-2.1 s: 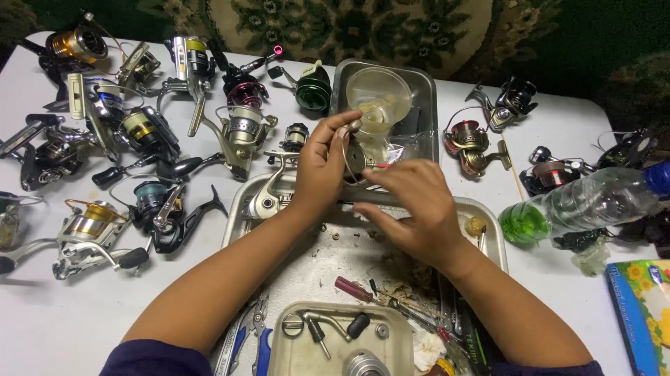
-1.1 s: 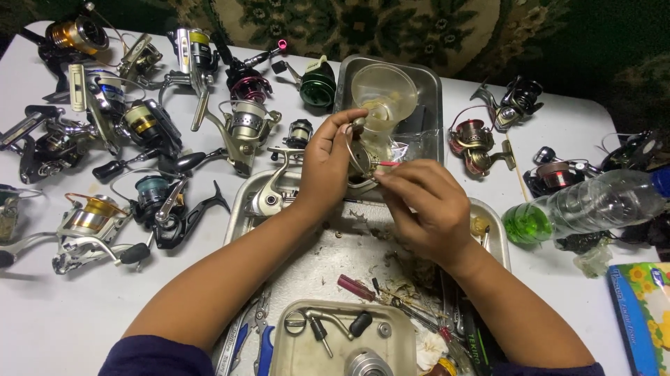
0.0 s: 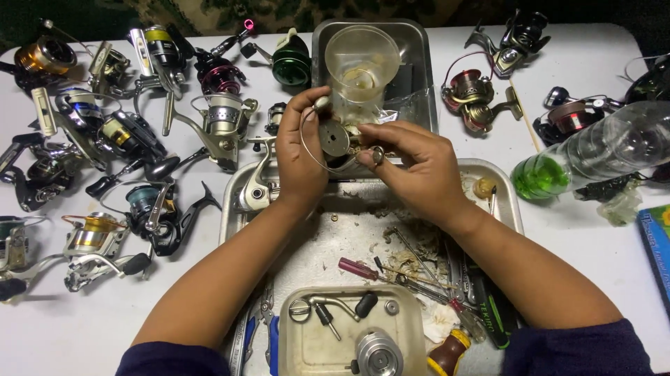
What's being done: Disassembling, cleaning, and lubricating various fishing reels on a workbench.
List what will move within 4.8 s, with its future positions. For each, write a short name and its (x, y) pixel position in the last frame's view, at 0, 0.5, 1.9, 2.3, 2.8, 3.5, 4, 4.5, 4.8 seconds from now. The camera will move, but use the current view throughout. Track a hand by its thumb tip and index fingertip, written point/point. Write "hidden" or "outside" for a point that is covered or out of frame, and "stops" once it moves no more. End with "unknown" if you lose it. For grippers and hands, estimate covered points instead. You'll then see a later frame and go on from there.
silver reel rotor with bail wire: (337, 141) (341, 139) (356, 146) (356, 141) (363, 162) (357, 154) (366, 160) (379, 177) (383, 183)
thin wooden stick: (408, 277) (408, 277) (408, 277) (408, 277) (408, 277) hidden hidden (451, 161) (466, 125)
left hand: (305, 108)/(322, 86) (326, 113)/(342, 89) (371, 143)/(337, 83) (373, 137)/(336, 81) (341, 119)/(376, 111) (332, 125)/(370, 132) (341, 120)/(375, 118) (357, 135)/(392, 139) (362, 138)/(393, 145)
right hand: (356, 156)/(358, 129) (367, 152)/(365, 128) (409, 113)/(389, 111) (399, 115)/(389, 105) (391, 125)/(389, 114) (397, 269)/(415, 271) (400, 245)/(404, 253) (438, 144)/(436, 127) (429, 126)/(424, 123)

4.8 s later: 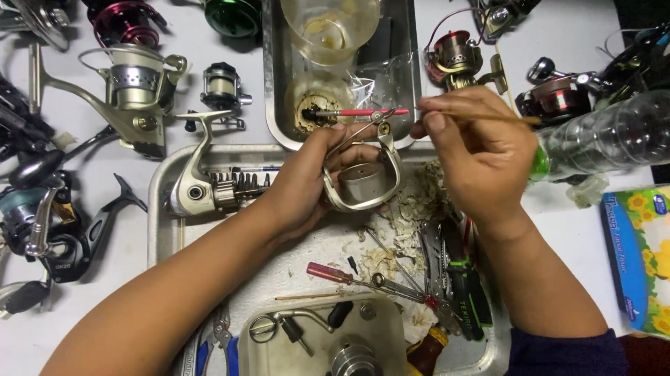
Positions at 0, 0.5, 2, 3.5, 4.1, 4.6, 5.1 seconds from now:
thin wooden stick: (484, 117) (455, 133) (446, 154) (438, 156) (431, 145) (437, 143) (434, 152)
left hand: (336, 122)/(373, 128) (337, 120)/(369, 121) (347, 134)/(378, 137) (339, 126)/(371, 134) (333, 122)/(371, 138) (329, 116)/(371, 140) (329, 113)/(365, 137)
right hand: (430, 113)/(422, 108) (410, 128)/(402, 123) (405, 141)/(396, 137) (400, 140)/(390, 135) (393, 143)/(391, 136) (398, 144)/(395, 145) (398, 147)/(392, 144)

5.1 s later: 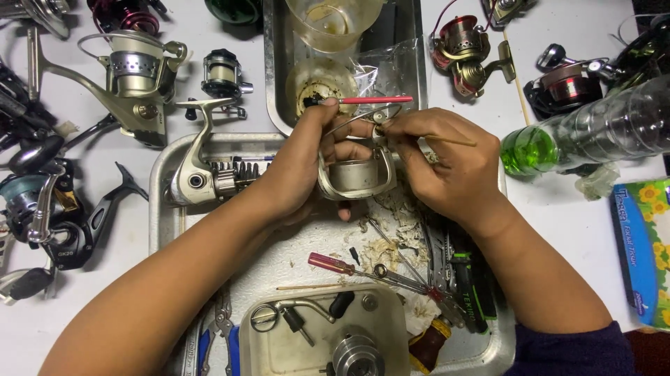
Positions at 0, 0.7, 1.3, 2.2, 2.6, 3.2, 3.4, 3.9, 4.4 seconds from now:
silver reel rotor with bail wire: (356, 169) (364, 175) stops
thin wooden stick: (438, 139) (442, 137) (448, 132) (448, 141) (457, 142) (449, 153) (448, 153) (446, 154) (447, 142)
left hand: (330, 100)/(368, 126) (335, 107)/(376, 132) (333, 104)/(378, 134) (338, 110)/(379, 130) stops
right hand: (401, 135)/(394, 132) (404, 135)/(399, 132) (410, 132)/(404, 136) (408, 140)/(403, 136) (414, 137)/(410, 135) (408, 142)/(406, 140) (408, 141)/(403, 141) (404, 144)/(402, 145) (407, 137)/(401, 136)

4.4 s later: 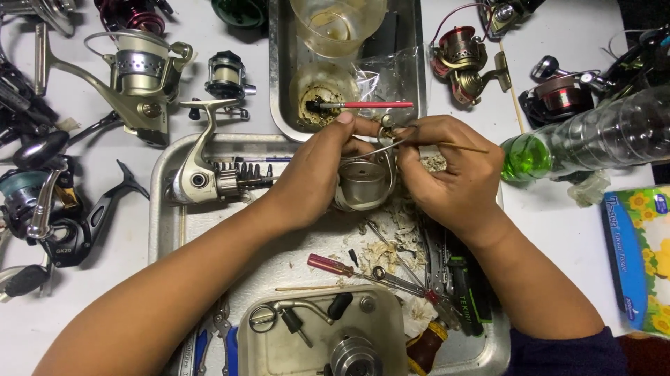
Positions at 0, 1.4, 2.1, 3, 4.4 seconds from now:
silver reel rotor with bail wire: (365, 178) (365, 178) (353, 159) (343, 172) (269, 79)
thin wooden stick: (448, 145) (444, 147) hidden hidden (373, 187)
left hand: (343, 112)/(383, 135) (337, 102)/(379, 134) (341, 116)/(360, 99) (350, 129)/(377, 125) (225, 26)/(253, 11)
right hand: (409, 140)/(404, 139) (401, 143)/(398, 141) (424, 128)/(415, 121) (389, 121)/(381, 114) (372, 116)/(369, 98)

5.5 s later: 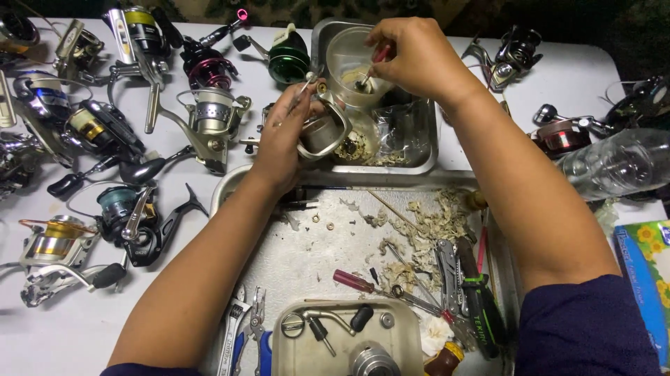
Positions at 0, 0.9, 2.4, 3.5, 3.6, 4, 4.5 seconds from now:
silver reel rotor with bail wire: (322, 127) (335, 142) (340, 150) (339, 148) (341, 149) (371, 190) (374, 193)
small red-handled brush: (377, 61) (388, 98) (401, 108) hidden hidden (392, 87) (392, 87)
left hand: (305, 95)/(318, 83) (323, 108)/(329, 98) (330, 112)/(345, 114) (327, 106)/(345, 116) (331, 105)/(351, 117) (368, 139)/(389, 152) (370, 145)/(391, 159)
right hand: (372, 73)/(368, 51) (389, 93)/(392, 91) (387, 108)/(394, 110) unknown

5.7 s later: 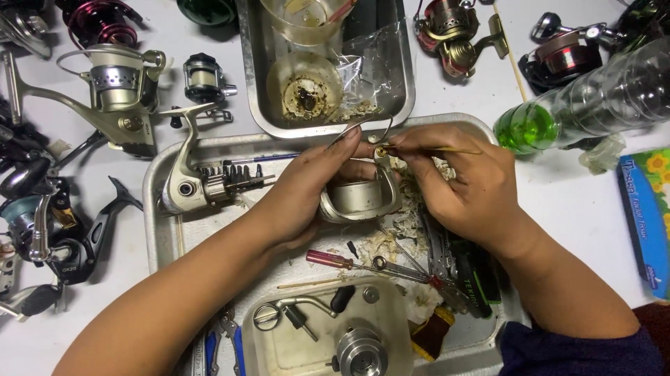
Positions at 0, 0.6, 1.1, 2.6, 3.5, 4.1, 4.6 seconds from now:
left hand: (353, 134)/(379, 151) (352, 134)/(379, 153) (359, 141)/(385, 156) (365, 147)/(376, 175) (363, 153)/(386, 155) (363, 160)/(386, 161) (361, 147)/(385, 156)

